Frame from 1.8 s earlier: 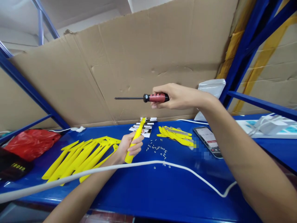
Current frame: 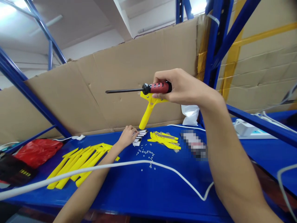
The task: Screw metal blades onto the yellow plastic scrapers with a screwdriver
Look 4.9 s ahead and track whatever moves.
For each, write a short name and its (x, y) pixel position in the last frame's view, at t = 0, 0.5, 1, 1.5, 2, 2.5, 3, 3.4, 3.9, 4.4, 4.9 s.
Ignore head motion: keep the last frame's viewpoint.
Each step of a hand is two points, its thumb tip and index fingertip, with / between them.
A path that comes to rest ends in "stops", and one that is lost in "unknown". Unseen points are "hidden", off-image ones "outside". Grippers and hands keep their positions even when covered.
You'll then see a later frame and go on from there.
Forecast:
red and black screwdriver: (147, 89) (145, 92) (144, 92) (148, 82) (144, 88) (139, 96) (137, 97) (131, 105) (128, 111) (126, 102) (127, 111)
yellow scraper with blade: (149, 110) (144, 112) (141, 111) (137, 102) (137, 106) (139, 112) (139, 113) (136, 119) (135, 135) (129, 138) (129, 147)
black and white card sleeve: hidden hidden (134, 129) (134, 124) (133, 124) (135, 121) (139, 125) (137, 122) (137, 121) (132, 122) (134, 124)
left hand: (138, 132)/(137, 133) (136, 131)/(134, 133) (135, 135)/(133, 128) (131, 128)/(130, 124) (127, 127)/(132, 125) (130, 129)/(136, 127) (131, 129)/(138, 128) (129, 129)/(136, 125) (135, 123)/(131, 119) (130, 122)/(134, 125) (135, 136)/(129, 134)
right hand: (155, 98)/(161, 93) (151, 100)/(155, 96) (146, 99)/(153, 95) (146, 91)/(155, 86) (146, 94)/(152, 90) (148, 101)/(149, 96) (148, 99)/(146, 95) (142, 109)/(143, 104) (139, 116)/(140, 112) (129, 118)/(140, 110) (136, 120)/(143, 113)

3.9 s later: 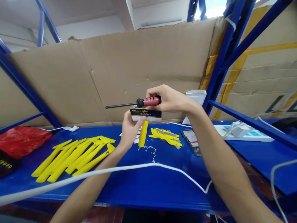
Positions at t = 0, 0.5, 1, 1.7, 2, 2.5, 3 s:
red and black screwdriver: (141, 103) (142, 93) (141, 103) (169, 68) (170, 72) (169, 76) (171, 79)
yellow scraper with blade: (144, 129) (138, 132) (142, 142) (135, 153) (115, 159) (92, 159) (91, 161)
black and white card sleeve: (146, 115) (143, 115) (146, 117) (134, 124) (119, 136) (106, 140) (110, 145)
left hand: (145, 116)/(139, 112) (142, 115)/(142, 119) (147, 129)/(137, 127) (132, 129)/(131, 137) (120, 141)/(117, 148) (103, 138)/(103, 148) (106, 142)/(99, 150)
right hand: (152, 110)/(154, 105) (144, 110)/(155, 103) (149, 113)/(158, 106) (164, 93)/(173, 88) (169, 94)/(173, 89) (169, 97)/(173, 94) (171, 97)/(174, 95)

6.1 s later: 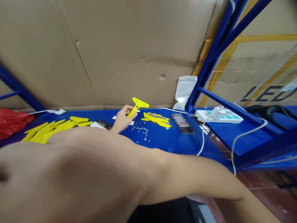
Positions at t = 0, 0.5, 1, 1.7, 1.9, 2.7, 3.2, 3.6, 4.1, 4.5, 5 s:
red and black screwdriver: hidden hidden hidden (154, 111) (154, 111) (153, 103) (155, 103) (157, 103) (158, 104) (152, 110) (148, 115)
yellow plastic scraper handle: (134, 111) (131, 109) (129, 111) (127, 112) (126, 111) (126, 111) (130, 116) (131, 124) (132, 125) (131, 130) (131, 134)
metal scraper blade: hidden hidden hidden hidden hidden (158, 108) (154, 107) (155, 110) (154, 108) (149, 115) (142, 117)
left hand: (137, 114)/(134, 110) (133, 111)/(132, 106) (132, 111)/(130, 105) (130, 112)/(128, 105) (130, 111)/(127, 104) (129, 111)/(127, 104) (135, 113)/(133, 106) (138, 113)/(142, 114) (140, 115)/(140, 125) (143, 117)/(140, 129) (147, 121)/(144, 132)

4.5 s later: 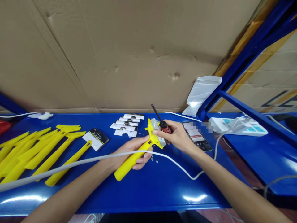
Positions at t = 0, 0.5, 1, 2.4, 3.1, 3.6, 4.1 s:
red and black screwdriver: (163, 125) (158, 133) (173, 117) (197, 108) (167, 126) (168, 126) (169, 124)
yellow plastic scraper handle: (136, 157) (136, 165) (132, 147) (130, 154) (133, 168) (135, 167) (135, 165)
metal scraper blade: (158, 133) (149, 136) (134, 122) (143, 131) (152, 138) (154, 143) (155, 142)
yellow plastic clamp plate: hidden hidden hidden (174, 114) (153, 144) (152, 142) (152, 140)
left hand: (152, 138)/(147, 153) (157, 144)/(153, 160) (142, 125)/(139, 138) (149, 133)/(145, 144) (159, 153)/(152, 164) (161, 146)/(154, 156) (157, 141)/(155, 155)
right hand: (151, 133)/(162, 133) (148, 138)/(161, 142) (168, 125)/(173, 123) (176, 110)/(187, 113) (148, 138)/(161, 136) (149, 138)/(154, 134) (150, 137)/(161, 133)

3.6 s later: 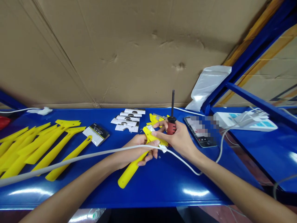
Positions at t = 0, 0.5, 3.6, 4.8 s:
red and black screwdriver: (172, 120) (173, 118) (278, 123) (167, 148)
yellow plastic scraper handle: (136, 163) (137, 161) (131, 141) (130, 148)
metal scraper blade: (157, 138) (158, 137) (134, 112) (145, 126)
yellow plastic clamp plate: (155, 137) (155, 135) (133, 117) (143, 129)
left hand: (164, 141)/(157, 152) (160, 135)/(158, 151) (138, 120)/(138, 121) (147, 130)/(145, 132)
right hand: (151, 133)/(157, 128) (152, 131)/(164, 128) (196, 124)/(198, 115) (159, 162)/(161, 158)

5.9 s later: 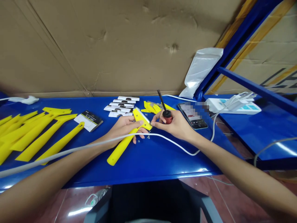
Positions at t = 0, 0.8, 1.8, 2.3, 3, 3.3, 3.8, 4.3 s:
red and black screwdriver: (166, 114) (162, 114) (144, 136) (146, 136) (159, 116) (159, 114) (158, 113) (162, 110)
yellow plastic scraper handle: (127, 141) (128, 145) (120, 128) (122, 132) (127, 150) (127, 151) (126, 150) (126, 143)
metal scraper blade: (144, 116) (145, 118) (129, 101) (133, 105) (152, 134) (153, 134) (152, 132) (153, 128)
yellow plastic clamp plate: (142, 120) (143, 121) (127, 105) (132, 109) (148, 133) (149, 133) (149, 132) (147, 127)
left hand: (146, 121)/(145, 125) (150, 125)/(148, 126) (131, 106)/(132, 108) (136, 111)/(136, 112) (152, 135)/(151, 138) (154, 136)/(152, 139) (154, 135)/(152, 139) (151, 132)/(147, 123)
right hand: (150, 124)/(167, 124) (146, 128)/(159, 124) (135, 145)/(138, 142) (139, 144)/(143, 142) (141, 125)/(159, 124) (140, 127)/(159, 123) (141, 127)/(157, 123) (144, 124)/(159, 119)

